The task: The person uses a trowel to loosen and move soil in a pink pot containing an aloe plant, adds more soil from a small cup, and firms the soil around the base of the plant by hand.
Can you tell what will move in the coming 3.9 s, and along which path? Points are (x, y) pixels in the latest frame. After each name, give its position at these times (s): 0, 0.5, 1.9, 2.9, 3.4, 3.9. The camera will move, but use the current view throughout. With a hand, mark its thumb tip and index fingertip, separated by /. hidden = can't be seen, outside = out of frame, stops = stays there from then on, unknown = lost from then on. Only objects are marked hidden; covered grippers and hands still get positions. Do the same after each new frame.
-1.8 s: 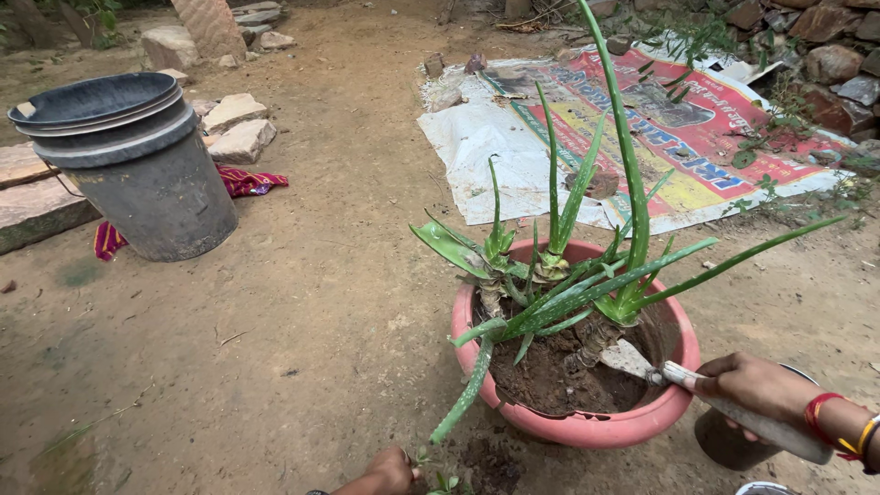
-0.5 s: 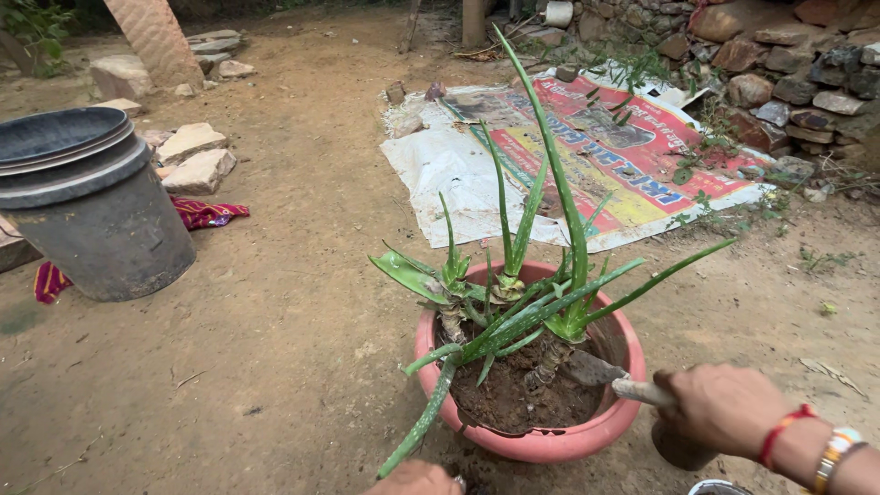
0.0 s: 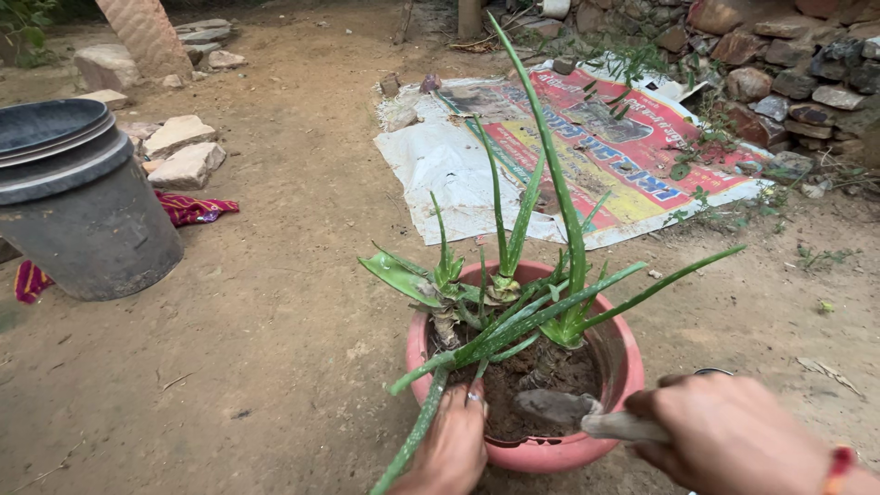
wooden-handled trowel: (612, 425) (601, 409) (577, 390) (555, 437) (534, 419) (536, 429)
left hand: (466, 420)/(472, 381) (483, 373)/(490, 346) (419, 463)/(402, 487) (398, 448)/(416, 429) (426, 354)/(415, 358) (436, 359)/(419, 363)
right hand: (645, 446)/(639, 424) (615, 427)/(646, 413) (600, 410)/(592, 373) (609, 484)/(570, 457) (569, 482)/(531, 444) outside/(543, 468)

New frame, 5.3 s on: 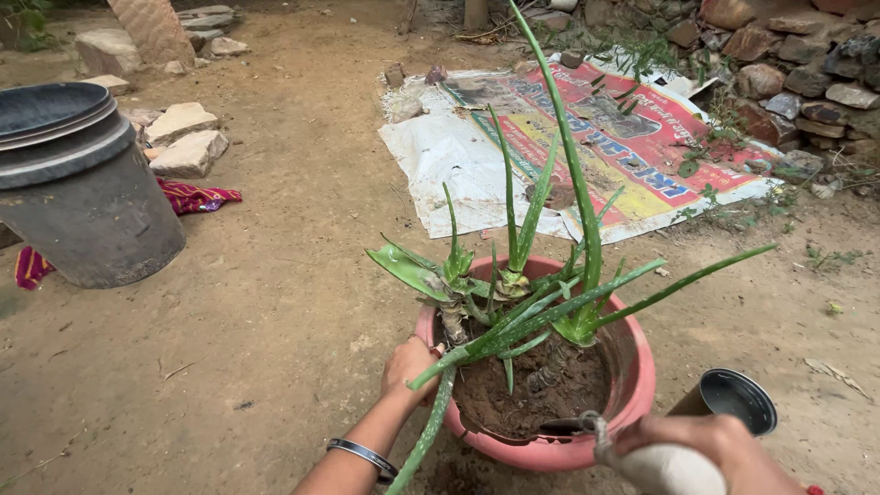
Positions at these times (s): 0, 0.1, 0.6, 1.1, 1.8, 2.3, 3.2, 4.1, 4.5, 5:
wooden-handled trowel: (616, 451) (639, 430) (622, 456) (668, 366) (653, 338) (654, 312) (642, 363) (620, 338) (622, 332) (629, 336)
left hand: (444, 348)/(426, 360) (444, 347)/(427, 361) (444, 347)/(429, 363) (442, 350)/(427, 356) (442, 356)/(422, 349) (442, 354)/(422, 312) (437, 352)/(421, 339) (437, 357)/(417, 298) (431, 318)/(415, 319) (417, 308)/(425, 303)
right hand: outside/(623, 452) (668, 479)/(641, 430) (652, 480)/(641, 457) (683, 387)/(671, 355) (692, 294)/(684, 297) (688, 264)/(681, 267) (673, 377)/(669, 361) (643, 349)/(622, 317) (651, 348)/(622, 313) (649, 355)/(618, 319)

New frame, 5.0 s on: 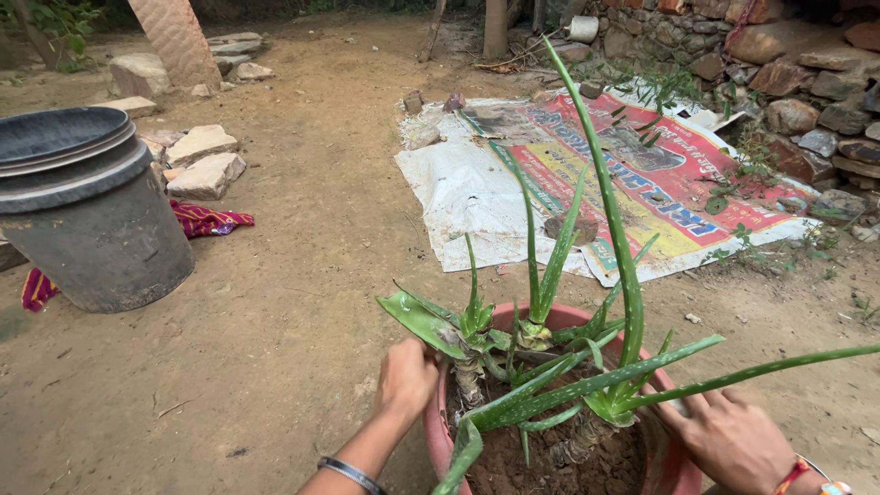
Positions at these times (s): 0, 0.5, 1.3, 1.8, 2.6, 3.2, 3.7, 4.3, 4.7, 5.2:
wooden-handled trowel: (667, 403) (683, 407) (635, 435) (649, 438) (640, 440) (682, 448) (764, 466) (655, 485) (559, 375) (408, 279)
loose yellow-green aloe leaf: hidden hidden hidden hidden (421, 351) (391, 437) outside hidden hidden hidden
left hand: (425, 361)/(434, 355) (417, 350)/(418, 348) (432, 356)/(425, 360) (424, 355)/(419, 360) (395, 348)/(393, 357) (330, 413)/(342, 417) (345, 455)/(352, 467) (557, 402)/(585, 352) (605, 430)/(580, 376) (372, 226)/(380, 233)
right hand: (691, 428)/(654, 381) (701, 428)/(665, 390) (648, 451)/(621, 426) (666, 451)/(625, 410) (670, 443)/(625, 417) (731, 492)/(705, 433) outside/(813, 476) (703, 487)/(696, 408) (661, 387)/(680, 320) (641, 473)/(724, 483)

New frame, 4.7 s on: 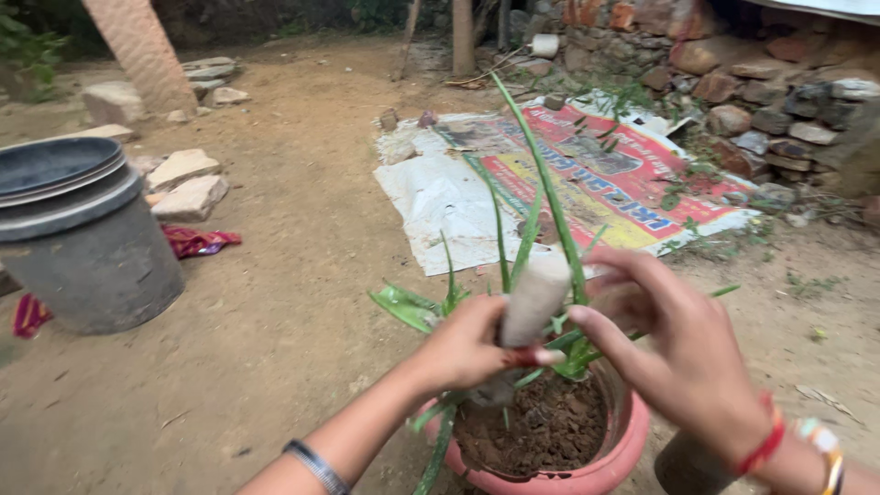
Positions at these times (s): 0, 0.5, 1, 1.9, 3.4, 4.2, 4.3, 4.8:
wooden-handled trowel: (520, 330) (396, 267) (357, 368) (404, 428) (419, 417) (428, 403) stops
pink pot with aloe plant: (533, 406) (530, 399) (528, 405) (535, 405) (549, 413) stops
left hand: (553, 364)/(537, 332) (364, 223)/(371, 229) (388, 344)/(365, 364) (434, 400)/(414, 430) (446, 418)/(427, 415) (448, 409)/(433, 405) stops
right hand: (589, 325)/(601, 276) (603, 432)/(671, 435) (604, 440)/(648, 454) (625, 428)/(653, 427) (484, 424)/(471, 428) (488, 420)/(484, 418) (488, 421)/(485, 419) (490, 410)/(494, 411)

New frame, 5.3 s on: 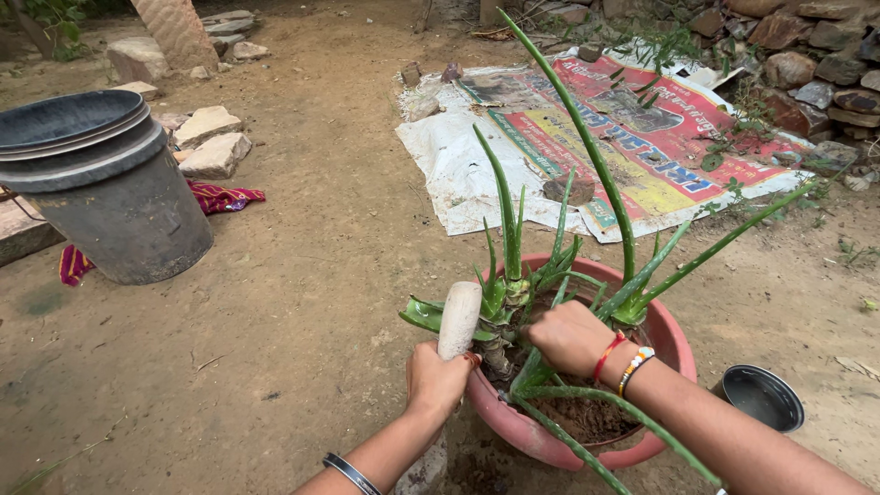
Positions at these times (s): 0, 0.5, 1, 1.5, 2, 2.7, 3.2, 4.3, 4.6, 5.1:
wooden-handled trowel: (451, 351) (449, 350) (445, 351) (494, 339) (626, 271) (547, 293) (530, 301) (624, 287) (612, 294) (612, 309)
left hand: (474, 357)/(461, 357) (472, 356)/(465, 353) (469, 357)/(468, 354) (524, 346)/(521, 341) (586, 339)/(568, 265) (486, 383)/(487, 383) (488, 387)/(487, 386) (460, 380)/(461, 375) (458, 369)/(471, 374) (435, 392)/(417, 392)
right hand: (545, 341)/(538, 339) (546, 318)/(535, 318) (514, 368)/(504, 366) (554, 311)/(544, 239) (644, 251)/(641, 248) (534, 281)/(556, 250) (509, 292)/(534, 251) (652, 254)/(652, 257) (647, 257)/(645, 259) (623, 308)/(634, 277)

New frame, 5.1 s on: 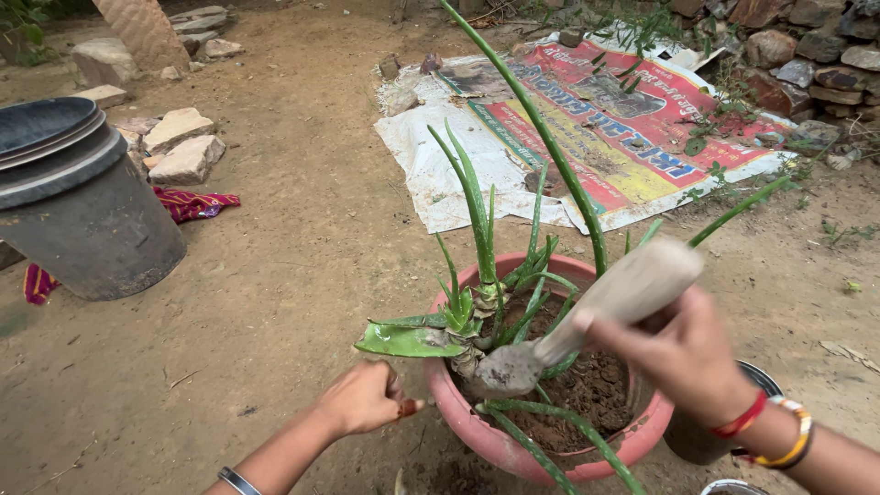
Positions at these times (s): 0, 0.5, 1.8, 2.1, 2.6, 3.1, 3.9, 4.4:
wooden-handled trowel: (577, 327) (509, 380) (526, 373) (536, 387) (558, 358) (638, 310) (670, 365) (679, 371)
left hand: (403, 412)/(385, 412) (445, 358)/(437, 349) (451, 329)/(439, 343) (446, 334)/(430, 351) (445, 336)/(434, 335) (419, 326)/(408, 300) (478, 395)/(468, 389) (457, 397)/(462, 382)
right hand: (588, 327)/(602, 290) (499, 416)/(519, 379) (522, 399)/(539, 355) (535, 408)/(544, 374) (571, 385)/(567, 345) (685, 339)/(656, 275) (689, 344)/(690, 336) (708, 343)/(708, 341)

